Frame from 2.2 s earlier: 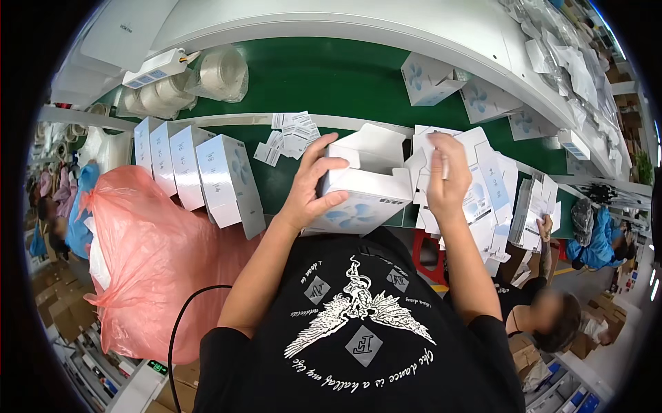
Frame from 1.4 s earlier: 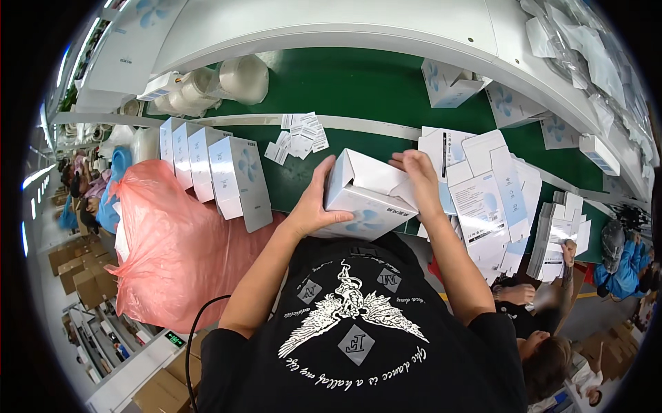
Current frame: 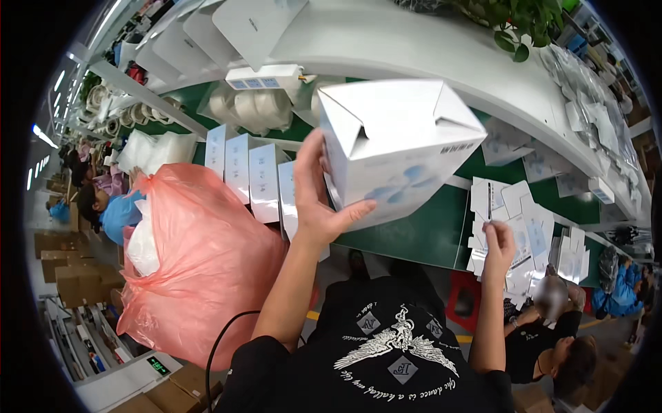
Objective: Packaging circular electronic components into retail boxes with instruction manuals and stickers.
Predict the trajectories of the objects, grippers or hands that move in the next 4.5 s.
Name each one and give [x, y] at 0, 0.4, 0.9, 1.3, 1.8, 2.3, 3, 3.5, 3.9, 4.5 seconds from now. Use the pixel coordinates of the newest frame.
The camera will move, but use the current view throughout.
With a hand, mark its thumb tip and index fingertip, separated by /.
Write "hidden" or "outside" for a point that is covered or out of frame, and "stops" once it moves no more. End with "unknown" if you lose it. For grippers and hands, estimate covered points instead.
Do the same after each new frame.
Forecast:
white and blue desk fan box: [395, 150] [273, 14] [274, 26] stops
white and blue desk fan box: [522, 227] [522, 227] [514, 240] [516, 218] [527, 238] [432, 233] [436, 257] [445, 243] [451, 235] [406, 132]
white and blue desk fan box: hidden hidden hidden hidden [470, 193] [470, 193] [470, 193] [470, 193] [470, 193] [464, 212]
left hand: [375, 207]/[314, 134] outside [447, 117]/[457, 92] [481, 240]/[512, 231] [495, 234]/[498, 226] [435, 218]/[423, 181] [427, 265]/[434, 224] [444, 240]/[443, 212] [461, 233]/[444, 190] [413, 143]/[360, 67]
right hand: [489, 227]/[489, 223] [482, 252]/[485, 248] [525, 243]/[540, 241] [539, 231]/[543, 233] [549, 245]/[566, 231] [476, 230]/[477, 230] [441, 250]/[448, 261] [476, 221]/[468, 218] [463, 230]/[480, 224] [490, 218]/[496, 212]

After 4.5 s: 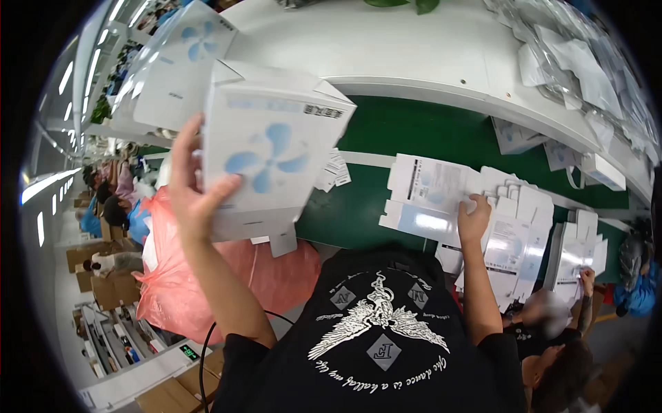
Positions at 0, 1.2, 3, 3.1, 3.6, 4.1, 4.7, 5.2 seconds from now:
white and blue desk fan box: [269, 150] [187, 77] stops
white and blue desk fan box: [432, 198] [437, 188] [337, 236] [328, 238] [349, 259] [373, 263] [347, 260] [365, 264]
left hand: [235, 177]/[198, 120] [393, 213]/[406, 185] [353, 205]/[372, 205] [354, 224]/[375, 210] [381, 245]/[394, 234] [335, 288]/[345, 223] [313, 294]/[311, 245] [327, 285]/[330, 255]
right hand: [463, 204]/[470, 196] [491, 175]/[493, 179] [331, 244]/[336, 236] [341, 246]/[358, 240] [373, 286]/[378, 285] [338, 278]/[345, 280] [333, 262]/[352, 271] [381, 260]/[384, 249]

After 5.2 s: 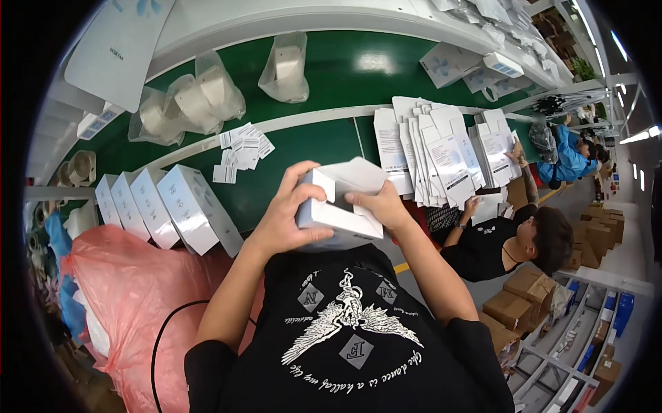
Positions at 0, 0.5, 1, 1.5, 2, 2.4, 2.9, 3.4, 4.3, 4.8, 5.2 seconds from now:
white and blue desk fan box: [341, 204] [323, 207] [252, 66] [145, 22] [148, 17] stops
white and blue desk fan box: [452, 157] [452, 157] [456, 135] [439, 144] [426, 126] [394, 146] [331, 183] [332, 200] [342, 195] [327, 181] [285, 4]
left hand: [326, 231]/[317, 194] [319, 220]/[302, 171] [250, 111]/[163, 56] unknown
right hand: [362, 186]/[356, 179] [343, 183]/[348, 177] [452, 151]/[458, 145] [451, 144]/[475, 145] [469, 126]/[475, 132] [437, 151]/[448, 122] [365, 165]/[366, 165] [336, 188]/[339, 183] [367, 161]/[360, 160] [407, 138]/[403, 134] [463, 155]/[483, 152]

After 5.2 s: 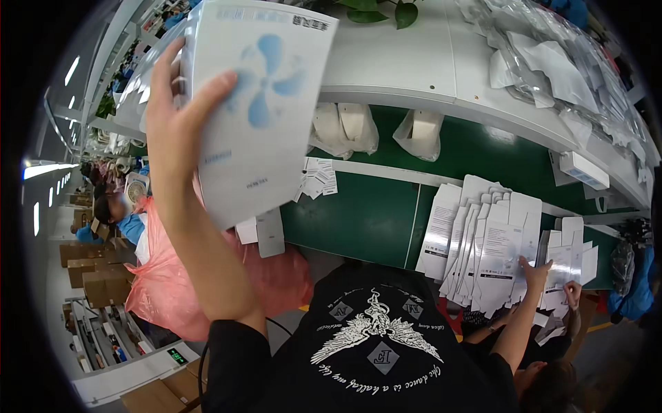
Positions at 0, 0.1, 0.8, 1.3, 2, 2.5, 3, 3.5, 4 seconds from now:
white and blue desk fan box: [257, 108] [252, 78] [239, 67] stops
white and blue desk fan box: [507, 248] [510, 249] [465, 225] [369, 234] [328, 252] [338, 258] [319, 254] [321, 217] [370, 235]
round white fan in bubble wrap: [420, 134] [420, 134] [420, 134] [420, 134] [420, 134] [420, 134] [420, 134] [420, 134] [470, 139]
left hand: [231, 78]/[187, 45] [237, 26]/[207, 5] [428, 241]/[440, 241] [365, 221]/[349, 206] [329, 265]/[328, 236] [340, 264]/[333, 243] [329, 258]/[330, 209] [321, 192]/[326, 178] [336, 224]/[336, 227]
right hand: [525, 257]/[549, 261] [518, 259]/[536, 265] [505, 246]/[515, 244] [415, 230]/[422, 223] [360, 242]/[367, 233] [402, 235]/[394, 222] [360, 247]/[377, 240] [379, 168]/[382, 165] [473, 127]/[493, 113]

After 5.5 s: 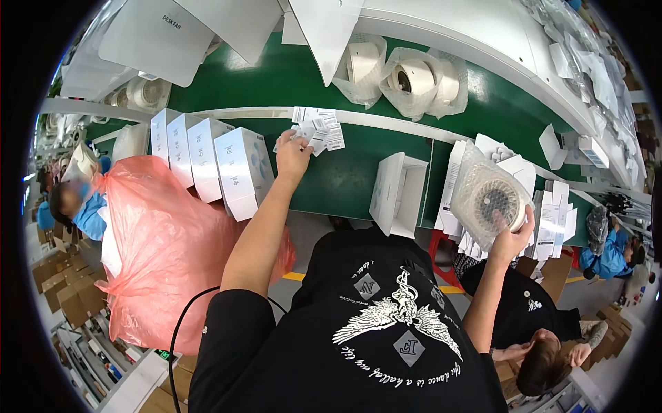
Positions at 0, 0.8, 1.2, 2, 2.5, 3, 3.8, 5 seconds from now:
white and blue desk fan box: [399, 194] [396, 204] [387, 213] [506, 105] [535, 117] stops
white and blue desk fan box: [508, 213] [508, 213] [508, 213] [508, 213] [518, 198] [506, 219] [444, 177] [366, 210]
round white fan in bubble wrap: [488, 198] [478, 211] [402, 201] hidden hidden hidden hidden hidden
left hand: [306, 145]/[302, 141] [401, 169]/[405, 163] [378, 175]/[373, 175] [530, 374]/[518, 327] [471, 220]/[470, 210] [466, 247]/[489, 233] [402, 176]/[394, 167] [366, 216]/[357, 180]
right hand: [498, 212]/[527, 207] [477, 238]/[511, 231] [409, 230]/[409, 196] [511, 95]/[522, 84] [509, 200]/[523, 196] [558, 346]/[523, 340] [465, 180]/[477, 180] [389, 197]/[396, 189]

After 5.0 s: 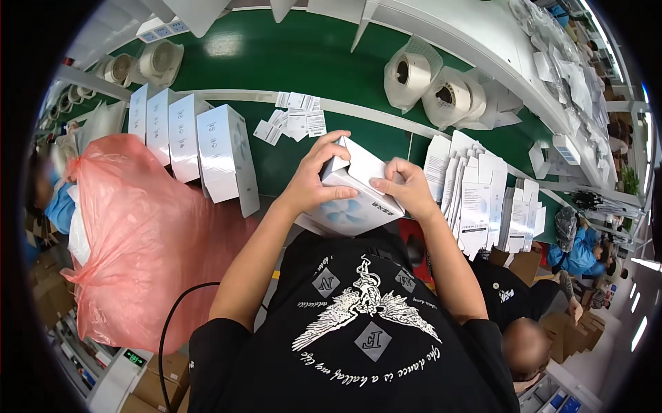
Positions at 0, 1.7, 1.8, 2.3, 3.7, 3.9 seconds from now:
white and blue desk fan box: [354, 191] [371, 165] [371, 165] [371, 165] [373, 169] [389, 84]
round white fan in bubble wrap: [448, 99] [448, 99] [448, 99] [455, 112] [375, 153] [406, 65]
small white instruction leaflet: hidden [272, 152] [285, 164] [291, 196] hidden hidden
left hand: [355, 195]/[347, 160] [293, 166]/[272, 149] [302, 183]/[284, 161] [287, 208]/[291, 199] [361, 133]/[354, 134] [302, 134]/[301, 138]
right hand: [375, 179]/[381, 173] [457, 127]/[470, 120] [454, 122]/[470, 116] [448, 107]/[467, 87] [386, 169]/[377, 136] [399, 81]/[405, 61]

